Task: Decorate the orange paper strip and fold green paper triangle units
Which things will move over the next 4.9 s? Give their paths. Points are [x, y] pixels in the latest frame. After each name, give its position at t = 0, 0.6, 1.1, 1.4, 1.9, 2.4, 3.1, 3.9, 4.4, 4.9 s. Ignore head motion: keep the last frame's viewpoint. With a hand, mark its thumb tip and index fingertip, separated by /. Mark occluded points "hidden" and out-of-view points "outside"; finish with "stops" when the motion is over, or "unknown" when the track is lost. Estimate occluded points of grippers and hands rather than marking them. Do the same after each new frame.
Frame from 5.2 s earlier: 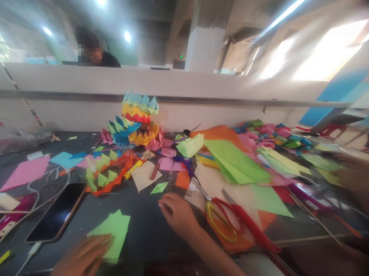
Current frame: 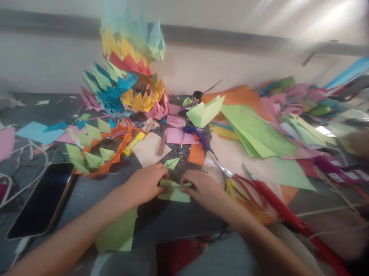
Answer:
small green paper sheet: [174, 192] [174, 191] [175, 191] [176, 191] [174, 191] [178, 193] [176, 193] [187, 202] [184, 194] [180, 200]
left hand: [164, 188]/[165, 181] [159, 180]/[164, 183] [160, 182]/[166, 184] [161, 186]/[165, 186] [163, 186]/[164, 187] [155, 188]/[173, 192] [158, 182]/[160, 188] [172, 195]/[177, 196] [179, 185]/[170, 190] [170, 185]/[162, 190]
right hand: [182, 189]/[183, 188] [187, 186]/[180, 187] [188, 197]/[178, 194] [189, 194]/[179, 194] [188, 195]/[179, 194] [187, 196]/[179, 196] [202, 198]/[192, 202] [181, 202]/[179, 190] [191, 183]/[188, 181] [184, 184]/[188, 190]

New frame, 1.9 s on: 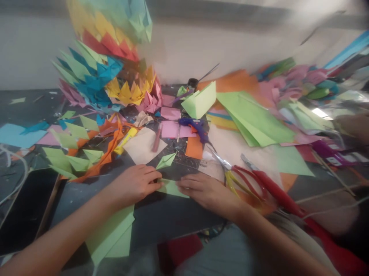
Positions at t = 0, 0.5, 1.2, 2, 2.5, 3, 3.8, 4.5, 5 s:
small green paper sheet: [172, 189] [176, 190] [175, 190] [186, 200] [183, 192] [179, 197] [177, 200] stops
left hand: [159, 184]/[162, 185] [152, 187]/[171, 190] [155, 181]/[157, 187] [171, 193]/[176, 193] [177, 183]/[167, 189] [168, 182]/[160, 188] [170, 194]/[171, 191] [168, 195]/[170, 192] [167, 195]/[169, 194]
right hand: [187, 193]/[178, 191] [186, 192]/[178, 193] [202, 193]/[192, 198] [180, 201]/[177, 188] [189, 180]/[186, 178] [182, 180]/[187, 187] [182, 190]/[176, 187] [184, 194]/[176, 189] [183, 193]/[175, 189]

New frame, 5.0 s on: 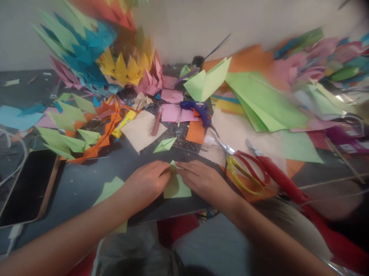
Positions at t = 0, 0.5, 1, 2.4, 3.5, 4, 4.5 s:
small green paper sheet: [176, 182] [177, 187] [180, 183] [182, 157] [180, 178] stops
left hand: [166, 177]/[169, 176] [173, 177]/[176, 171] [171, 185]/[175, 173] [166, 164]/[169, 157] [169, 171]/[167, 171] [170, 176]/[173, 174] [169, 177]/[173, 175]
right hand: [182, 175]/[174, 172] [183, 180]/[181, 182] [182, 171]/[175, 161] [195, 163]/[196, 159] [188, 171]/[181, 170] stops

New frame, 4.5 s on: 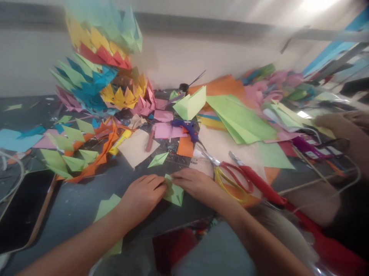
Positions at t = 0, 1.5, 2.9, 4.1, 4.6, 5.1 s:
small green paper sheet: [174, 191] [173, 192] [166, 200] [168, 196] stops
left hand: [162, 190]/[166, 188] [171, 205]/[168, 187] [159, 190]/[162, 186] [160, 186]/[160, 188] [156, 189]/[158, 189] [157, 190]/[154, 190]
right hand: [178, 184]/[171, 182] [174, 179]/[168, 180] [176, 191]/[170, 190] [168, 188]/[165, 189] [171, 191]/[163, 189] [171, 190]/[165, 189]

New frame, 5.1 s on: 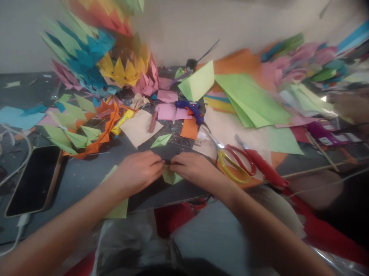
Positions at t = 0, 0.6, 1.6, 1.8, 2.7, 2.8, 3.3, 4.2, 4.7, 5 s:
small green paper sheet: [171, 174] [175, 174] [173, 175] [175, 174] [178, 160] [177, 161] [174, 162] [177, 160] stops
left hand: [161, 168]/[157, 168] [158, 171]/[165, 167] [161, 174]/[166, 171] [160, 173]/[167, 171] [173, 174]/[171, 172] [171, 171]/[174, 165] [171, 174]/[175, 161] [169, 187]/[171, 176] [172, 188]/[168, 178] [173, 189]/[171, 173]
right hand: [174, 169]/[168, 168] [184, 165]/[175, 163] [180, 171]/[177, 169] [185, 165]/[188, 171] [179, 173]/[175, 173] [178, 174]/[175, 173] [177, 165]/[178, 167] [176, 164]/[177, 166] stops

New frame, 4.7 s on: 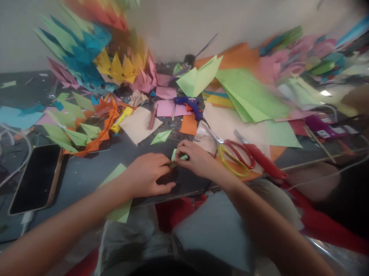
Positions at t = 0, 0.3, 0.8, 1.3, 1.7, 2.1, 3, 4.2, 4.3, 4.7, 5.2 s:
left hand: [174, 183]/[169, 174] [174, 184]/[172, 169] [174, 179]/[170, 172] [182, 190]/[184, 171] [167, 158]/[169, 159] [168, 157]/[170, 157] [166, 163]/[163, 161] [171, 164]/[169, 164] [170, 163]/[170, 163] [169, 164]/[172, 161] [169, 167]/[173, 162]
right hand: [176, 160]/[177, 161] [176, 161]/[177, 160] [186, 157]/[188, 151] [180, 156]/[181, 151] [178, 159]/[177, 158] [176, 156]/[174, 158] [181, 157]/[173, 161] [179, 164]/[174, 165] [179, 163]/[175, 165] [178, 169]/[176, 168] [175, 159]/[178, 163]

